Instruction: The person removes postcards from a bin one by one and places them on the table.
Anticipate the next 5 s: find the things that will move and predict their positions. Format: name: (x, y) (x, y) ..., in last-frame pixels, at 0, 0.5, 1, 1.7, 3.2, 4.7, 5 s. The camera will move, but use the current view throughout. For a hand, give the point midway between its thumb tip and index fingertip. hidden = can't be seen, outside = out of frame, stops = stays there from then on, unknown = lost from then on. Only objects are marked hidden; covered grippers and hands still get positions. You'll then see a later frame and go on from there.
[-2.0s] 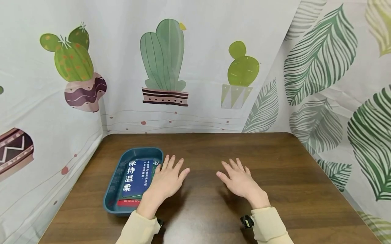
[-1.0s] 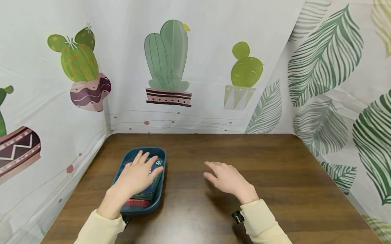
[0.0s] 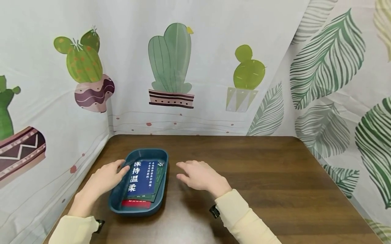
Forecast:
blue postcard with large white 保持温柔 text: (142, 178) (142, 178) (142, 178) (136, 178) (142, 176) (132, 184) (133, 185)
left hand: (124, 163) (121, 166) (121, 170) stops
right hand: (173, 169) (158, 170) (148, 171) (139, 177) (140, 174) (139, 163) (137, 170)

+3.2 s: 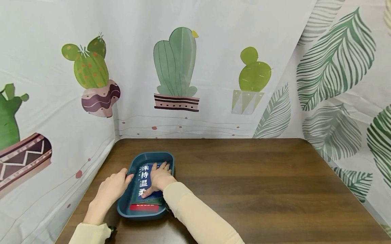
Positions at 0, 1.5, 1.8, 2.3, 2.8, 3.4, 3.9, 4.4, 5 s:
blue postcard with large white 保持温柔 text: (150, 181) (140, 188) (141, 189) (149, 186) (176, 174) (194, 175) (191, 182) (190, 185) (191, 186)
right hand: (146, 178) (145, 167) (143, 174) (152, 170) (180, 160) (198, 163) (195, 168) (196, 173) (196, 177)

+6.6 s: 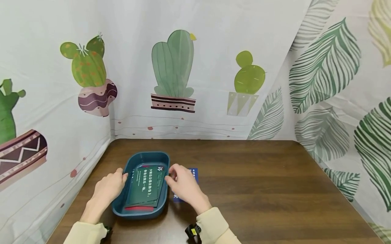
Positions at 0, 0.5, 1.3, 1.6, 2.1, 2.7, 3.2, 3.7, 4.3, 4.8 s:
green postcard with small white text: (144, 186) (144, 186) (137, 184) (138, 184) (140, 184) (142, 182) (143, 183) (145, 184) (150, 182) (158, 178)
right hand: (164, 174) (141, 176) (136, 177) (138, 177) (140, 177) (144, 169) (144, 171) (145, 173) (151, 172) (158, 168)

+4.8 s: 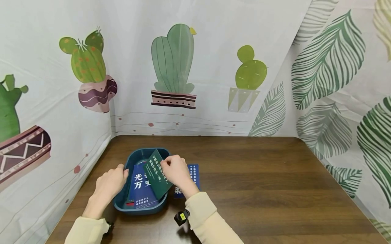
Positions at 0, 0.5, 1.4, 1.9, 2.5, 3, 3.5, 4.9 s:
green postcard with small white text: (158, 174) (174, 171) (194, 176) (192, 177) stops
right hand: (159, 165) (175, 161) (197, 172) (196, 172) (198, 174) (198, 174) (198, 175) (177, 164)

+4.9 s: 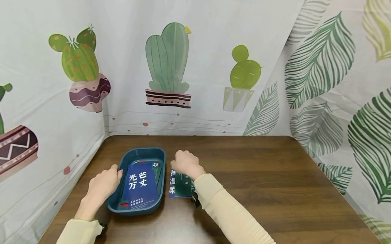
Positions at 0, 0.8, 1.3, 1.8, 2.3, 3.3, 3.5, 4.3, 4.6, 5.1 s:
blue postcard with large white 光芒万丈 text: (142, 185) (142, 185) (141, 185) (137, 186) (134, 183) (137, 172) (137, 173) (169, 160) (185, 159) (196, 165)
right hand: (172, 164) (138, 159) (141, 162) (144, 166) (140, 170) (143, 169) (143, 168) (172, 160) (188, 157) (201, 159)

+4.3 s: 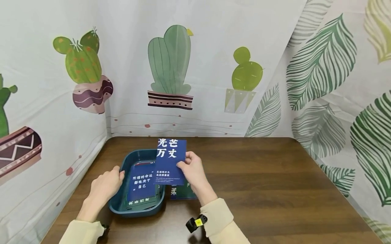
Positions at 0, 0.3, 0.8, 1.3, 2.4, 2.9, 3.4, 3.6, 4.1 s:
blue postcard with large white 光芒万丈 text: (170, 161) (187, 160) (198, 166) (200, 174) (196, 178) stops
right hand: (174, 161) (190, 159) (202, 160) (205, 164) (199, 170) (199, 172) (200, 172) (200, 174) (198, 178)

